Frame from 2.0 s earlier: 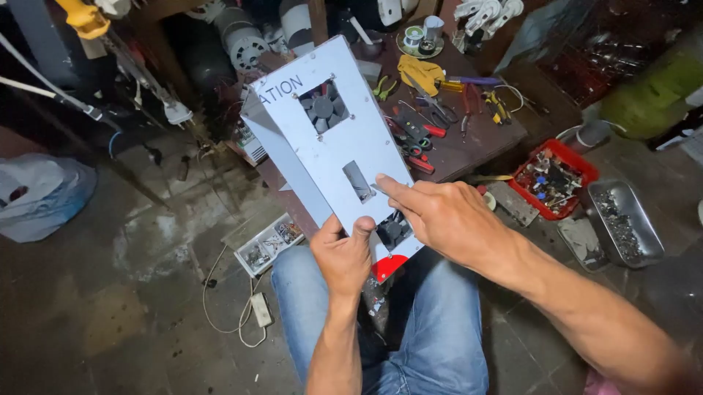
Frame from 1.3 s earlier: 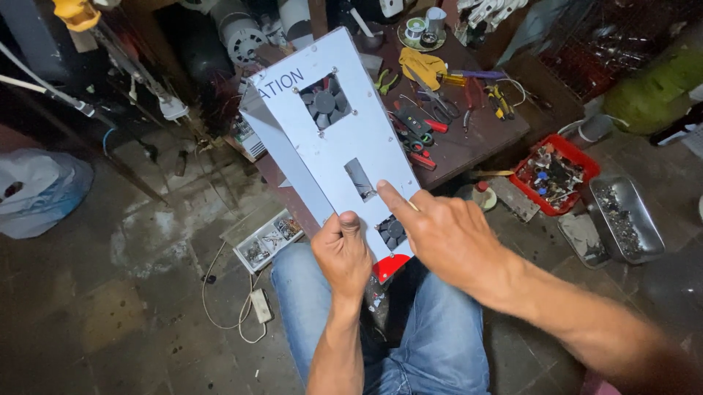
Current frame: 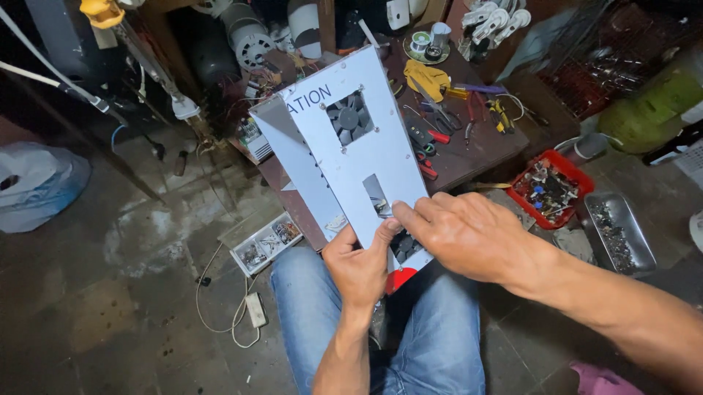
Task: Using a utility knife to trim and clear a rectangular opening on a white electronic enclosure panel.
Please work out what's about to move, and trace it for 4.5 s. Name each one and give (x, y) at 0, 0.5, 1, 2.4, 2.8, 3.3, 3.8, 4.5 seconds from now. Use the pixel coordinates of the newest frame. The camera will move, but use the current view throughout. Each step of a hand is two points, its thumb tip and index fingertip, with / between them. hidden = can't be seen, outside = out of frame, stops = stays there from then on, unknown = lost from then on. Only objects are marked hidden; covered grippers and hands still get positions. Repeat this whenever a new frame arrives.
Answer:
yellow utility knife: hidden hidden (416, 228) (408, 210) (409, 215) (410, 221) (414, 216) (420, 210)
left hand: (393, 222)/(384, 240) (398, 228)/(395, 253) (374, 239)/(384, 262) (360, 222)/(381, 260) (368, 224)/(389, 259) (365, 227)/(387, 261) (372, 225)/(392, 264) (367, 224)/(393, 259)
right hand: (416, 221)/(400, 210) (430, 236)/(421, 215) (444, 233)/(428, 221) (425, 215)/(421, 223) (425, 220)/(428, 228) (434, 219)/(429, 228) (431, 223)/(434, 228) (447, 217)/(455, 229)

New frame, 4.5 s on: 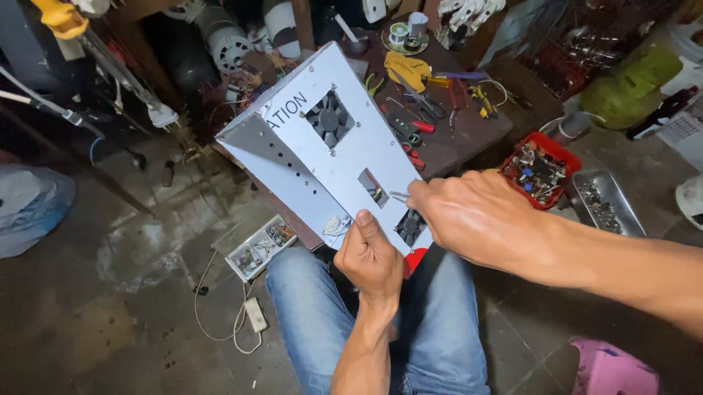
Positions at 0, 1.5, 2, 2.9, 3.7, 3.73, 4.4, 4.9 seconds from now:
white enclosure with two fans: (327, 161) (330, 165) (335, 166) (340, 168) (340, 169) (341, 170) (339, 168) (337, 165)
yellow utility knife: (405, 199) (461, 253) (460, 266) (471, 261) (472, 268) (472, 266) (470, 258) (476, 256)
left hand: (354, 217)/(382, 250) (356, 225)/(384, 255) (363, 231)/(390, 257) (374, 234)/(398, 260) (377, 238)/(398, 263) (375, 237)/(398, 263) (366, 233)/(392, 263) (360, 227)/(387, 256)
right hand: (431, 203)/(440, 215) (412, 211)/(433, 240) (406, 223)/(418, 250) (416, 228)/(432, 253) (413, 244)/(428, 265) (413, 242)/(427, 264) (415, 230)/(438, 247) (407, 221)/(421, 235)

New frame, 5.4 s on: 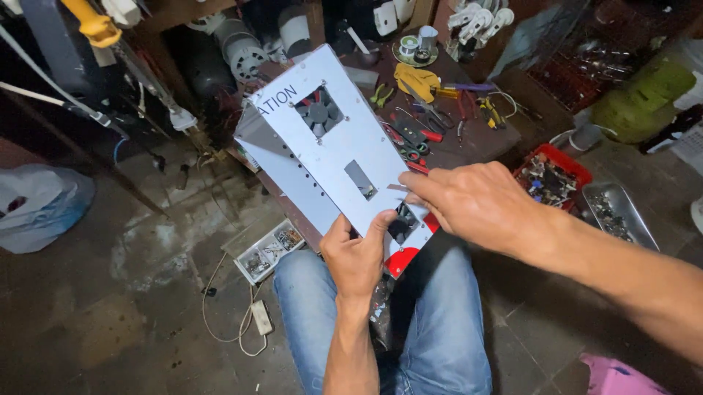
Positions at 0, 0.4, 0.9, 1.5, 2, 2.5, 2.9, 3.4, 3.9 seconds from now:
yellow utility knife: (415, 195) (394, 196) (399, 170) (428, 160) (384, 162) (405, 153) (404, 162) (402, 170) (401, 176)
left hand: (387, 211)/(372, 234) (385, 213)/(374, 230) (382, 206)/(380, 226) (359, 193)/(362, 214) (338, 209)/(357, 228) (331, 205)/(354, 229) (329, 204)/(353, 230) stops
right hand: (412, 198)/(409, 188) (400, 201)/(404, 201) (402, 170)/(392, 160) (418, 158)/(405, 147) (379, 155)/(367, 150) (366, 157)/(357, 149) (367, 163)/(358, 158) (369, 169)/(356, 160) (369, 172)/(357, 163)

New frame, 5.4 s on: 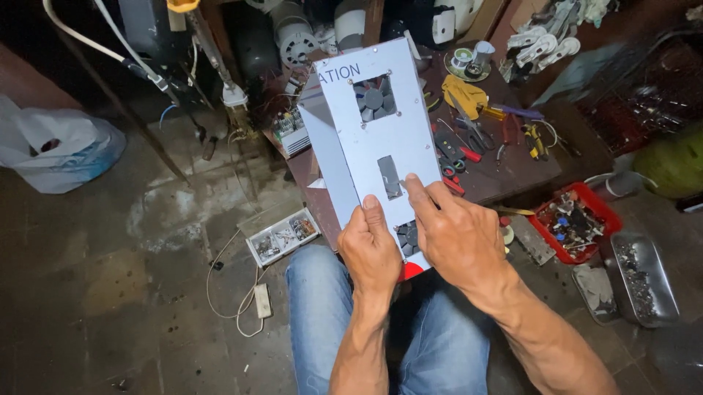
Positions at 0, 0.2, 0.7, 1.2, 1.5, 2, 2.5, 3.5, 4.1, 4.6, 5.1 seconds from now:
yellow utility knife: (448, 204) (451, 206) (427, 193) (455, 185) (454, 188) (448, 198) (447, 206) (446, 206) (454, 202) (443, 193) (444, 204)
right hand: (419, 209)/(407, 186) (421, 213)/(409, 188) (427, 195)/(414, 181) (416, 172)/(406, 162) (415, 174)/(405, 164) (418, 186)/(407, 167) (419, 201)/(410, 173) (416, 195)/(407, 170) (420, 186)/(412, 171) (411, 182)/(401, 167) (417, 199)/(405, 173)

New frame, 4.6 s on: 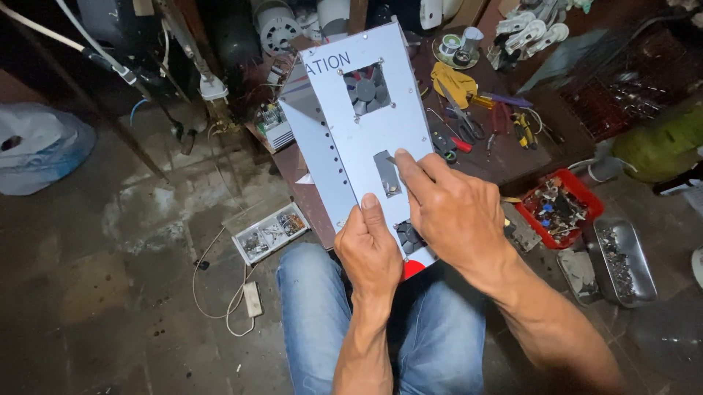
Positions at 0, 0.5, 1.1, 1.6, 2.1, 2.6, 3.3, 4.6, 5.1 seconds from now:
white enclosure with two fans: (362, 151) (363, 152) (361, 154) (361, 156) (364, 158) (364, 157) (362, 154) (373, 159) (374, 163)
yellow utility knife: (444, 192) (444, 203) (448, 225) (449, 211) (462, 224) (458, 227) (476, 214) (457, 166) (523, 196)
left hand: (363, 200)/(383, 237) (363, 198)/(379, 234) (361, 198)/(383, 232) (361, 202)/(381, 236) (365, 204)/(382, 239) (364, 203)/(379, 238) (364, 202)/(380, 237) (388, 206)/(392, 205) (394, 221)/(389, 196)
right hand: (410, 180)/(398, 165) (415, 198)/(402, 170) (417, 219)/(404, 187) (421, 203)/(406, 184) (436, 223)/(414, 194) (421, 216)/(415, 209) (427, 211)/(414, 203) (422, 169)/(442, 145) (500, 204)/(527, 207)

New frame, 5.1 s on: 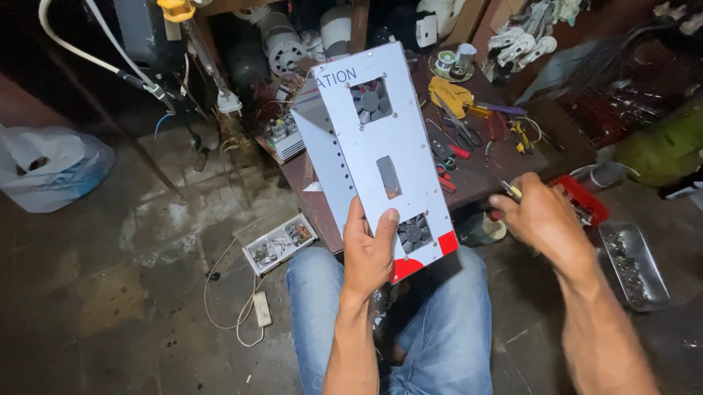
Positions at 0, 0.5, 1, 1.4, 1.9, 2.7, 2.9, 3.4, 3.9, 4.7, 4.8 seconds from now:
yellow utility knife: (514, 192) (427, 192) hidden hidden hidden (412, 198) (413, 199) (416, 200) hidden hidden hidden
left hand: (391, 211)/(387, 191) (394, 216)/(376, 194) (395, 221)/(370, 200) (397, 219)/(373, 200) (392, 221)/(373, 205) (395, 218)/(372, 203) (395, 218)/(373, 204) (389, 219)/(368, 205) stops
right hand: (493, 200)/(520, 202) (451, 198)/(449, 197) (408, 189)/(424, 198) (390, 187)/(406, 189) (394, 195)/(412, 192) (431, 201)/(449, 210) (425, 213)/(445, 221) (442, 203)/(441, 207) (407, 192)/(426, 204) (401, 206)/(419, 215) (409, 207)/(426, 215)

